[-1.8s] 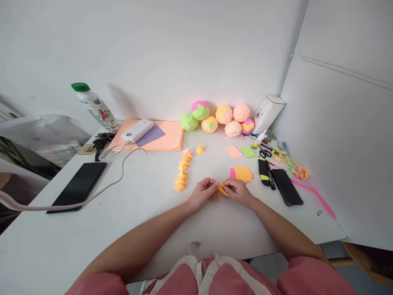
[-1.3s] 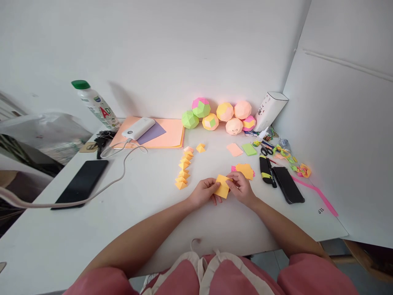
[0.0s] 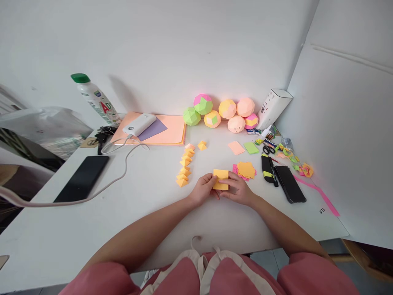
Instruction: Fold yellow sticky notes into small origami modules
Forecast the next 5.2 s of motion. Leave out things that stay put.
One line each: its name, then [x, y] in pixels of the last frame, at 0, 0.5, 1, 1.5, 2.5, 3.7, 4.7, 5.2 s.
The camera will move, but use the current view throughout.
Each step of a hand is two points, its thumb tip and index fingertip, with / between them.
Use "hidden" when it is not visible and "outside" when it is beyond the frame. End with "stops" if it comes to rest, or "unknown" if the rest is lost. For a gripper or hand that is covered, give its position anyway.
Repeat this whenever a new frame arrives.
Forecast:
left hand: [219, 175]/[221, 181] [220, 175]/[222, 180] [224, 181]/[223, 183] [225, 183]/[224, 184] [225, 182]/[224, 185] [225, 180]/[223, 184] [224, 180]/[223, 187] [226, 182]/[226, 188]
right hand: [221, 194]/[218, 183] [223, 190]/[219, 183] [225, 183]/[225, 185] [226, 183]/[226, 187] [227, 181]/[229, 173] [226, 180]/[230, 188] stops

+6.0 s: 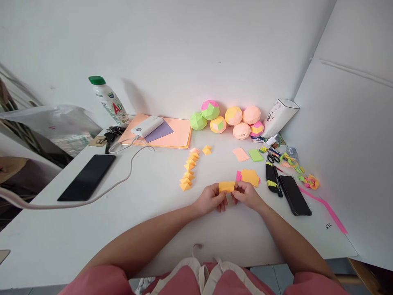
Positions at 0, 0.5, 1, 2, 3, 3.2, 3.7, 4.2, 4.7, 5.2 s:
left hand: [229, 192]/[226, 194] [230, 192]/[228, 196] [227, 189]/[223, 192] [227, 185]/[224, 191] [228, 187]/[223, 191] [223, 180]/[220, 188] [221, 178]/[217, 187] [224, 182]/[222, 190] [228, 189]/[224, 191] [228, 189]/[221, 192]
right hand: [233, 193]/[235, 193] [228, 194]/[227, 193] [233, 190]/[234, 193] [227, 194]/[231, 194] [233, 186]/[233, 183] [232, 187]/[230, 186] [228, 196]/[225, 189] [229, 190]/[227, 192] [230, 187]/[229, 189] [230, 188]/[230, 188]

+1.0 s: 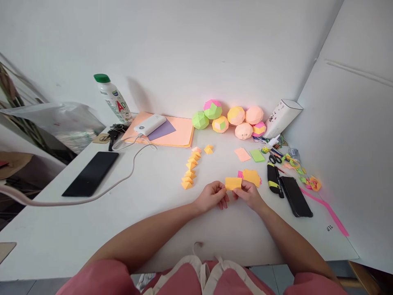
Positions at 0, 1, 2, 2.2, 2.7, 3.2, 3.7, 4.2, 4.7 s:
yellow sticky note: [233, 184] [232, 191] [230, 189] [226, 187] stops
left hand: [229, 189]/[224, 192] [228, 185]/[225, 191] [230, 187]/[224, 191] [224, 180]/[221, 188] [222, 178]/[219, 186] [225, 182]/[223, 190] [230, 189]/[226, 191] stops
right hand: [234, 190]/[236, 193] [228, 194]/[232, 194] [234, 185]/[235, 183] [233, 187]/[231, 186] [229, 195]/[226, 189] [230, 190]/[229, 192] [232, 187]/[230, 189] [232, 188]/[231, 188] [232, 188]/[233, 186]

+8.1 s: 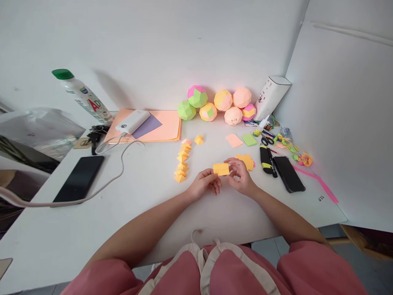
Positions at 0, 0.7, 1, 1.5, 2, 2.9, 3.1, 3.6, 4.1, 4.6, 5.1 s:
yellow sticky note: [221, 169] [223, 171] [222, 174] [222, 174] [223, 173] [222, 182] stops
left hand: [219, 175]/[215, 179] [216, 169]/[215, 177] [218, 172]/[216, 179] [223, 177]/[222, 174] [222, 177]/[223, 177] [222, 177]/[219, 182] [220, 176]/[218, 181] [221, 174]/[218, 178] [223, 176]/[217, 179] [225, 179]/[221, 176] [223, 180]/[216, 175]
right hand: [227, 177]/[229, 165] [226, 173]/[227, 177] [224, 177]/[224, 179] [224, 177]/[225, 177] [224, 176]/[226, 175] [223, 178]/[223, 180] [225, 176]/[225, 178] [224, 177]/[222, 169] [222, 177]/[221, 177] [224, 176]/[225, 179] [224, 177]/[226, 180]

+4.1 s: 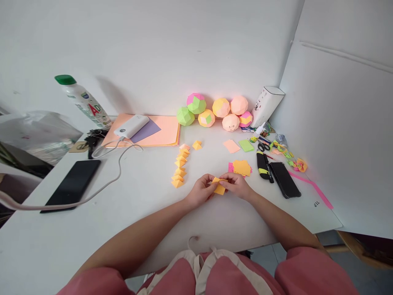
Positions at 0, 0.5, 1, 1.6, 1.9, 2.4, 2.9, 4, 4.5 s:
left hand: [220, 181]/[215, 184] [222, 184]/[218, 181] [221, 185]/[213, 181] [218, 180]/[216, 180] [220, 182]/[219, 180] [221, 184]/[220, 179] [217, 181]/[220, 178] [222, 188]/[225, 186] [222, 188]/[226, 188]
right hand: [220, 182]/[219, 182] [221, 181]/[222, 184] [221, 182]/[223, 186] [222, 184]/[224, 187] [221, 183]/[223, 186] [222, 185]/[226, 187] [222, 183]/[222, 185] stops

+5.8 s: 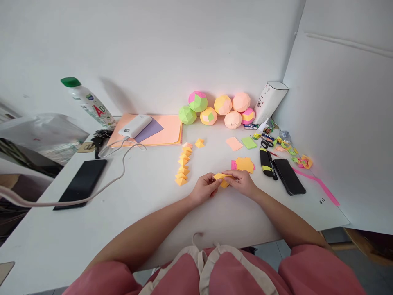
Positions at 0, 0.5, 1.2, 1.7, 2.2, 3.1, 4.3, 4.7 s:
yellow sticky note: [222, 179] [221, 180] [224, 187] [224, 188] [225, 190] [224, 188] [225, 189] [224, 185]
right hand: [225, 179]/[221, 176] [224, 180]/[220, 174] [225, 182]/[220, 187] [223, 182]/[222, 188] [223, 183]/[224, 191] [223, 182]/[218, 181] [224, 183]/[220, 182] [225, 180]/[222, 180]

